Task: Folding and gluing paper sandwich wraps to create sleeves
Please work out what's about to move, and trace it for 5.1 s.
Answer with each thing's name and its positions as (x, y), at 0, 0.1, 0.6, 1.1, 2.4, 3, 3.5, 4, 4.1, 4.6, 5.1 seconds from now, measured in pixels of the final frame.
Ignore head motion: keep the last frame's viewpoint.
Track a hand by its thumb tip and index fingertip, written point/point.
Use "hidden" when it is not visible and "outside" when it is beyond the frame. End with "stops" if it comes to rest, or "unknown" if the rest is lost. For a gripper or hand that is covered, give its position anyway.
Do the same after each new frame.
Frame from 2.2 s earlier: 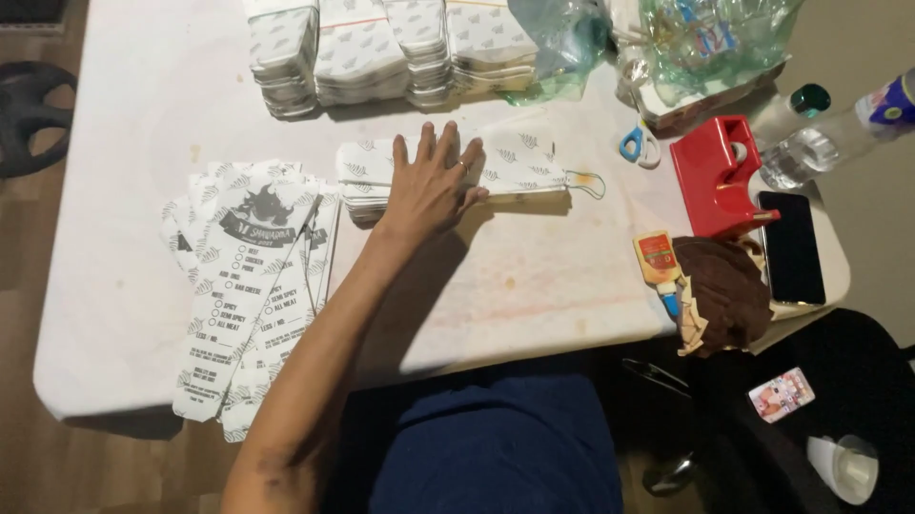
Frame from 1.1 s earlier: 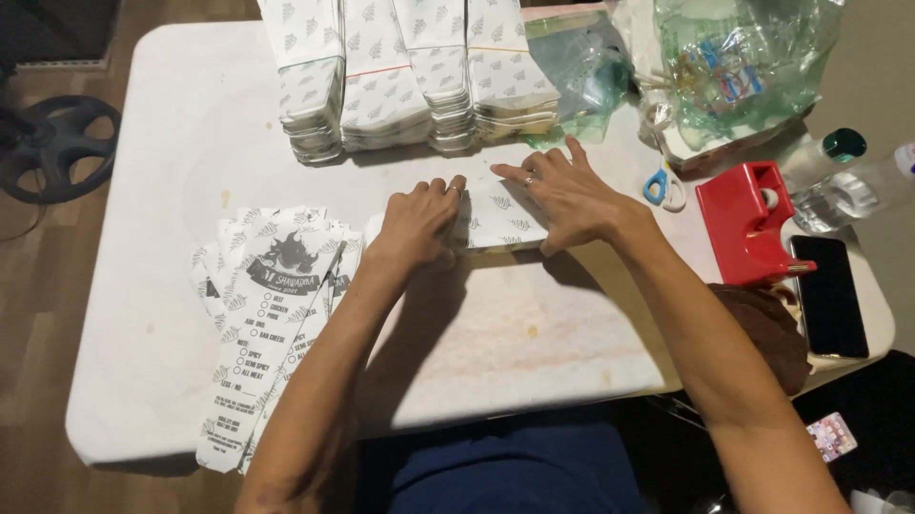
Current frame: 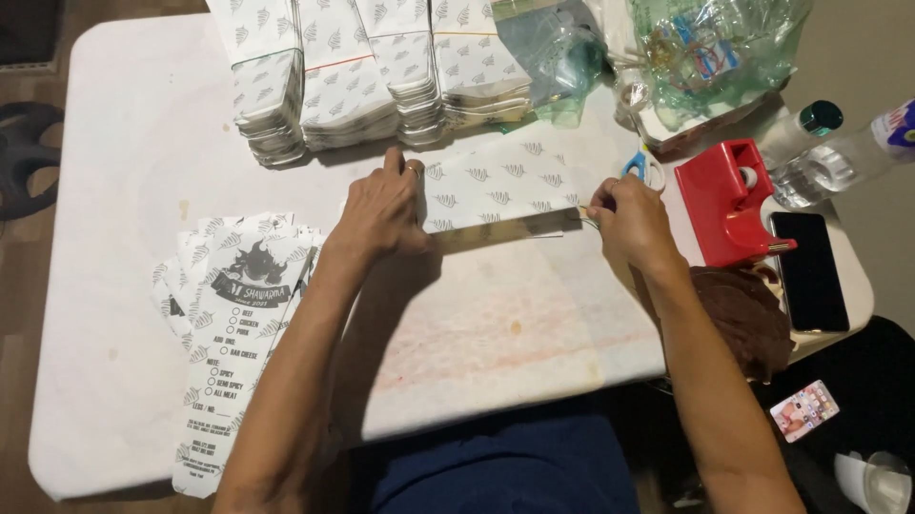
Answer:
glue bottle with blue tip: (668, 299) (668, 299) (668, 299) (668, 299) (583, 324) (641, 303) (594, 308) (463, 355) (443, 362) (625, 287) (652, 295)
green rubber band: (590, 214) (592, 215) (609, 192) stops
printed paper sandwich wrap: hidden hidden (462, 183) (467, 201) (482, 310) (482, 307) (475, 311) (470, 301) (469, 300) (475, 315) (471, 311)
left hand: (429, 242)/(414, 178) (427, 235)/(412, 173) (441, 248)/(446, 185) (457, 255)/(457, 248) (433, 334)/(431, 331) (429, 328)/(427, 332) (423, 318)/(420, 325) (417, 311)/(418, 318) (416, 308)/(418, 317) (447, 370)/(448, 358) (430, 374)/(427, 364)
right hand: (593, 211)/(597, 198) (603, 206)/(606, 203) (674, 181)/(671, 173) (708, 177)/(703, 168) (596, 332)/(620, 303) (651, 299)/(676, 282) (600, 308)/(622, 289) (459, 361)/(472, 336) (438, 370)/(451, 345) (628, 286)/(635, 267) (563, 333)/(557, 316)

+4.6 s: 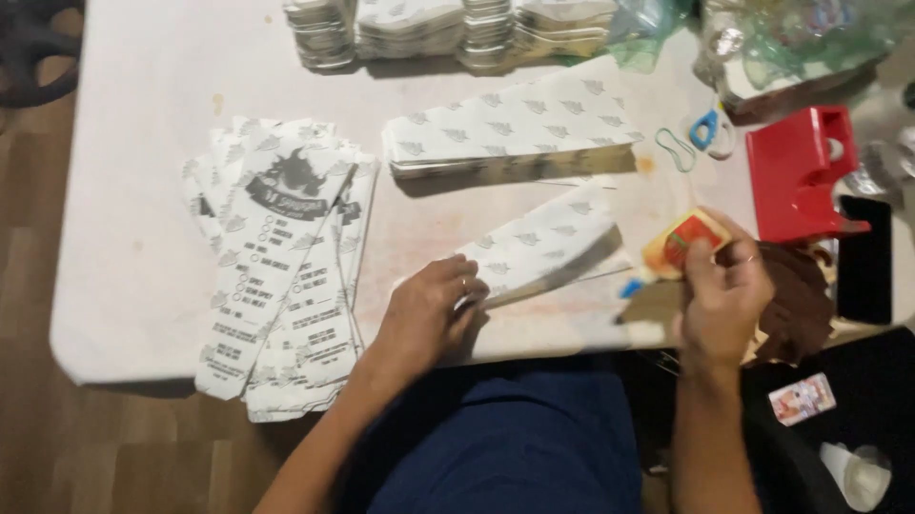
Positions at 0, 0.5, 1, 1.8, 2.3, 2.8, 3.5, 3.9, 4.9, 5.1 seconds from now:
glue bottle with blue tip: (681, 246) (706, 258) (706, 258) (706, 258) (706, 258) (706, 258) (706, 258) (706, 258) (712, 260) (702, 277)
printed paper sandwich wrap: (518, 254) (515, 250) (516, 250) (515, 250) (515, 257) (513, 254) (510, 254) (506, 322) (260, 254) (260, 254)
printed paper sandwich wrap: (512, 121) (512, 121) (512, 121) (512, 121) (512, 121) (512, 121) (512, 121) (499, 125) (538, 252) (537, 249)
left hand: (481, 306)/(484, 294) (467, 307)/(464, 297) (458, 305)/(460, 297) (480, 322)/(482, 293) (482, 331)/(483, 297) (499, 292)/(474, 305) (524, 340)/(413, 250) (464, 336)/(484, 287) (491, 286)/(483, 278) (472, 277)/(472, 275)
right hand: (685, 244)/(695, 225) (607, 284)/(606, 264) (603, 272)/(600, 266) (542, 307)/(541, 283) (519, 275)/(518, 251) (552, 279)/(562, 191) (544, 274)/(586, 168) (569, 170)/(547, 128) (730, 257)/(753, 241) (732, 277)/(750, 255)

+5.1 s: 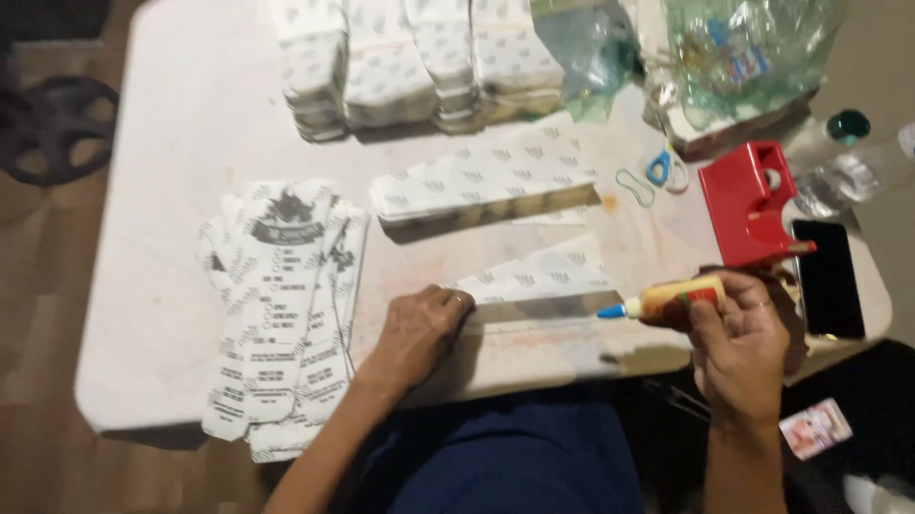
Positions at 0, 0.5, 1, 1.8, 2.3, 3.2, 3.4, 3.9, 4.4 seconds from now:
glue bottle with blue tip: (671, 300) (621, 312) (646, 309) (634, 307) (656, 308) (472, 318) (648, 279) (677, 284) (677, 284)
left hand: (461, 314)/(461, 312) (457, 297)/(450, 308) (445, 309)/(450, 301) (453, 295)/(456, 282) (457, 288)/(455, 282) (458, 290)/(454, 290) (463, 343)/(460, 326) (453, 345)/(456, 344) (454, 343)/(459, 337)
right hand: (697, 298)/(712, 277) (632, 317)/(645, 291) (650, 314)/(673, 294) (627, 312)/(646, 295) (652, 308)/(677, 290) (480, 326)/(492, 307) (649, 267)/(662, 261) (592, 321)/(584, 319) (587, 316)/(583, 317)

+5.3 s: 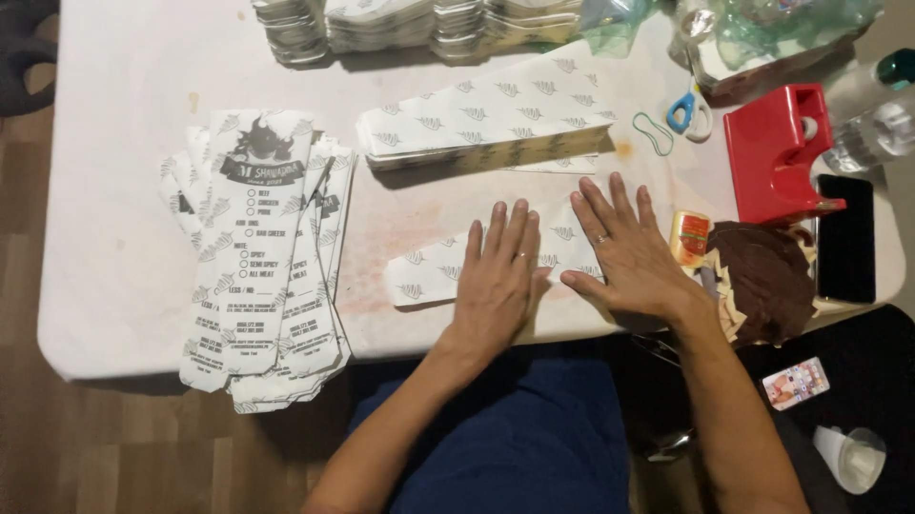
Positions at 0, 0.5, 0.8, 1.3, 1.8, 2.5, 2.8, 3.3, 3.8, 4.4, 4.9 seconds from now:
glue bottle with blue tip: (689, 241) (689, 241) (689, 241) (689, 241) (689, 241) (644, 246) (602, 258) (683, 242) (533, 274) (670, 229) (697, 234)
printed paper sandwich wrap: (508, 261) (503, 263) (505, 254) (401, 246) (263, 237) stops
printed paper sandwich wrap: (486, 107) (486, 107) (486, 107) (497, 107) (505, 245) (520, 237) (518, 236) (520, 239) (514, 232) (513, 242) (505, 243)
left hand: (538, 271)/(519, 244) (509, 335)/(408, 262) (531, 363)/(475, 255) (363, 300)/(352, 270) (322, 263)/(313, 236) (465, 269)/(458, 258) (458, 252)/(455, 252) (456, 248)/(454, 248) (450, 237)/(448, 241) (472, 289)/(472, 284) (462, 282)/(464, 285)
right hand: (560, 282)/(569, 200) (527, 306)/(560, 197) (538, 286)/(562, 198) (534, 151)/(535, 104) (568, 269)/(568, 235) (661, 245)/(683, 223) (598, 263)/(624, 243) (686, 235)/(718, 222) (534, 278)/(556, 257) (672, 214)/(689, 202) (586, 269)/(581, 268)

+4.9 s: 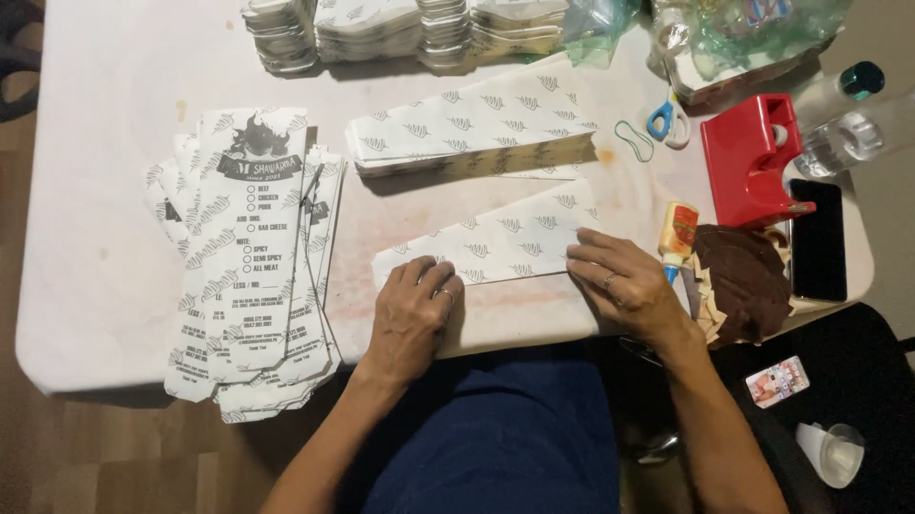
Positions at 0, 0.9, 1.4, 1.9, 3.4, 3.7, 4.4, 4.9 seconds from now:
glue bottle with blue tip: (676, 236) (676, 236) (676, 236) (676, 236) (629, 251) (577, 264) (641, 243) (471, 290)
printed paper sandwich wrap: (493, 244) (489, 242) (488, 241) (495, 260) (259, 245) stops
printed paper sandwich wrap: (475, 114) (475, 114) (475, 114) (471, 117) (515, 235) (510, 240) (503, 237) (503, 226)
left hand: (451, 283)/(454, 287) (438, 294)/(423, 294) (503, 306)/(423, 229) (523, 357)/(503, 244) (460, 275)/(453, 260) (437, 274)/(449, 239) (446, 253)/(446, 241) (446, 232)/(444, 234)
right hand: (572, 268)/(567, 268) (535, 267)/(558, 191) (536, 269)/(561, 189) (507, 162)/(504, 108) (639, 253)/(659, 232) (570, 271)/(586, 247) (633, 240)/(656, 227) (464, 299)/(472, 276)

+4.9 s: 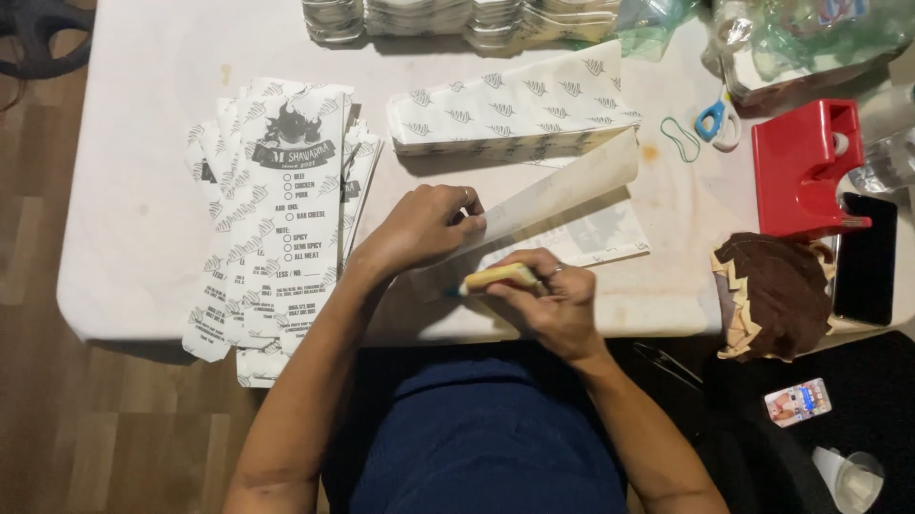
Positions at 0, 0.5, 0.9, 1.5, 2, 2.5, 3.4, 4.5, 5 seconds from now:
glue bottle with blue tip: (500, 278) (721, 229) (732, 234) (732, 234) (732, 234) (732, 234) (732, 234) (660, 254) (685, 258)
printed paper sandwich wrap: (536, 217) (540, 232) (524, 240) (525, 235) (526, 239) (534, 240) (305, 214) (298, 212) (298, 212)
printed paper sandwich wrap: (515, 101) (515, 101) (515, 101) (515, 101) (515, 101) (515, 101) (536, 233) (548, 229) (546, 225)
left hand: (479, 218)/(476, 220) (486, 288)/(501, 266) (476, 271)/(481, 274) (478, 295)/(481, 269) (541, 283)/(511, 225) (533, 323)/(456, 213) (303, 221)/(292, 183) (477, 246)/(483, 226) (490, 227)/(480, 226)
right hand: (491, 288)/(502, 265) (733, 195)/(754, 182) (606, 268)/(601, 264) (531, 252)/(535, 209) (571, 268)/(611, 204) (590, 210)/(614, 160) (621, 257)/(628, 229) (644, 270)/(670, 243) (667, 264)/(692, 247)

